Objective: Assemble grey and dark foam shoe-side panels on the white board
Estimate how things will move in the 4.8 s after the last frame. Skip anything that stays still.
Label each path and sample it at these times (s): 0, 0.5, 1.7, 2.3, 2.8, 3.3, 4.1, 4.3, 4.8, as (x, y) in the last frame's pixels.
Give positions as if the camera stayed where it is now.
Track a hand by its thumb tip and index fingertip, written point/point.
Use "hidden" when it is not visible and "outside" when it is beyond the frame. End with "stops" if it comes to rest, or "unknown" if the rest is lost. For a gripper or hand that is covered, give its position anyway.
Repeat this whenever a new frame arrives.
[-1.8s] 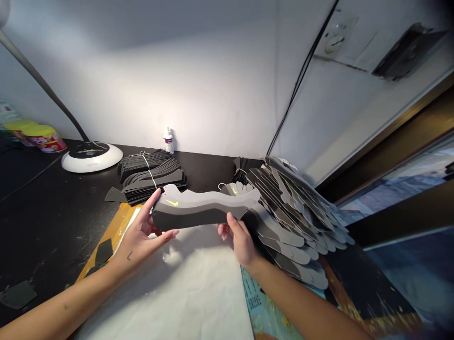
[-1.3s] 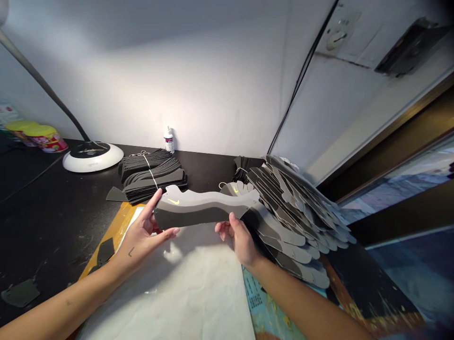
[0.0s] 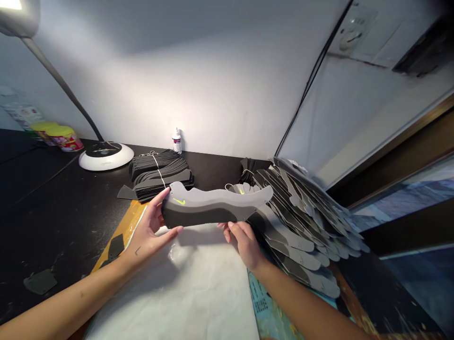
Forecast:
grey and dark foam shoe-side panel with yellow swoosh: (211, 206) (214, 206) (223, 212) (207, 226) (188, 185) (201, 206) (201, 197) (205, 195) (206, 193)
left hand: (183, 226)/(168, 189) (171, 210)/(167, 198) (181, 223)/(178, 219) (195, 254)/(201, 249) (184, 232)/(184, 223) (190, 240)/(196, 228) (182, 225)/(181, 201) (179, 223)/(181, 201) (181, 226)/(182, 203)
right hand: (227, 220)/(232, 242) (225, 222)/(222, 240) (228, 216)/(229, 227) (210, 238)/(207, 223) (214, 232)/(218, 214) (212, 229)/(208, 223) (213, 226)/(213, 216) (216, 222)/(217, 212) (217, 223)/(218, 212)

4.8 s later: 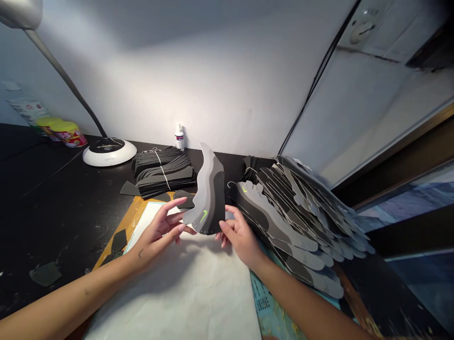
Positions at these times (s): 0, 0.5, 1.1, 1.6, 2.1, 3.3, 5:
grey and dark foam shoe-side panel with yellow swoosh: (209, 190) (213, 185) (204, 192) (199, 192) (197, 189) (197, 194) (195, 212)
left hand: (185, 223)/(185, 200) (187, 221)/(186, 204) (189, 222)/(185, 209) (193, 229)/(187, 209) (192, 225)/(190, 224) (191, 227)/(193, 220) (197, 247)/(184, 265)
right hand: (220, 220)/(221, 210) (221, 222)/(223, 210) (217, 228)/(217, 214) (211, 239)/(209, 220) (208, 245)/(204, 244) (208, 241)/(211, 243) (216, 233)/(207, 219)

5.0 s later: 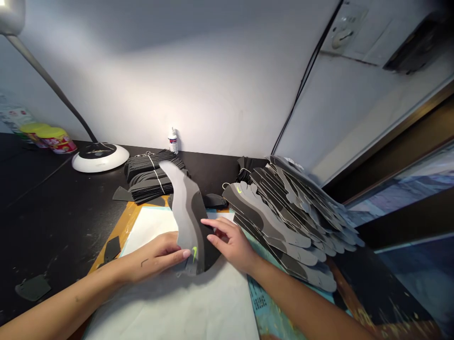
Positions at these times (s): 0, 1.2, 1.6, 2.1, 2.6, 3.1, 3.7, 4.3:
grey and dark foam shoe-side panel with yellow swoosh: (189, 215) (204, 223) (203, 223) (204, 217) (204, 202) (212, 227) (202, 265) (195, 270)
left hand: (192, 250)/(179, 269) (191, 240)/(200, 228) (190, 238)/(200, 224) (188, 232)/(193, 220) (184, 229)/(187, 219) (188, 242)/(197, 230) (186, 239)/(196, 232) (192, 236)/(192, 240)
right hand: (211, 236)/(201, 222) (212, 231)/(219, 201) (220, 222)/(221, 207) (224, 222)/(223, 206) (223, 226)/(224, 209) (225, 225)/(229, 238) (209, 242)/(230, 257) (212, 236)/(205, 215)

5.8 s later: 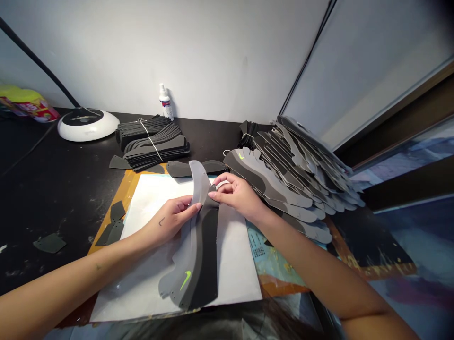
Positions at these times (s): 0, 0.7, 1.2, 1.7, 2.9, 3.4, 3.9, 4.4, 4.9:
right hand: (207, 195)/(214, 187) (208, 192)/(212, 193) (208, 190)/(215, 191) (209, 190)/(214, 186) (205, 198)/(214, 212) (211, 189)/(211, 193) (210, 192)/(209, 189) (211, 193)/(210, 188) (212, 195)/(212, 198)

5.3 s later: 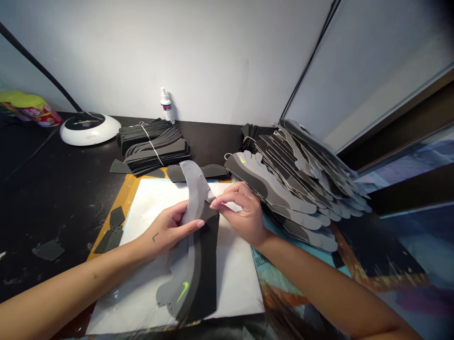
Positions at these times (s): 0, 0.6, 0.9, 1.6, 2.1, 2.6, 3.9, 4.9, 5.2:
grey and dark foam shoe-side panel with yellow swoosh: (197, 240) (200, 239) (199, 238) (200, 240) (199, 239) (206, 214) (219, 172) (210, 168) (206, 173)
left hand: (206, 220)/(209, 207) (207, 223)/(208, 215) (206, 222)/(208, 213) (209, 222)/(208, 219) (200, 210)/(207, 207) (199, 204)/(200, 196) (170, 179)/(168, 186) (156, 170)/(158, 171) (154, 170)/(156, 171)
right hand: (214, 201)/(212, 207) (213, 192)/(220, 184) (216, 190)/(218, 188) (211, 191)/(211, 199) (211, 194)/(210, 200) (227, 180)/(226, 187) (265, 160)/(263, 175) (251, 165)/(250, 180) (254, 165)/(251, 179)

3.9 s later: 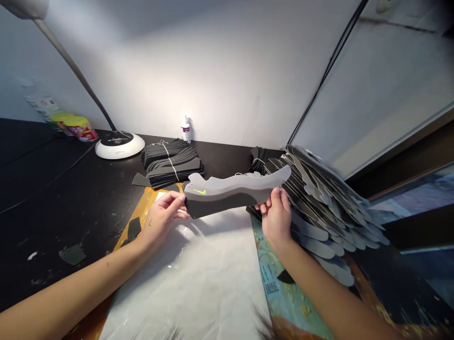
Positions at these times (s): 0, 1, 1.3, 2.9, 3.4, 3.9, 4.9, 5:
grey and dark foam shoe-side panel with yellow swoosh: (233, 193) (225, 188) (222, 193) outside outside (23, 228) (191, 231) (191, 230)
left hand: (189, 196)/(186, 202) (178, 187)/(177, 188) (176, 187)/(175, 188) outside outside unknown
right hand: (276, 185)/(273, 198) (263, 188)/(261, 202) (267, 189)/(263, 202) (261, 221)/(263, 198) stops

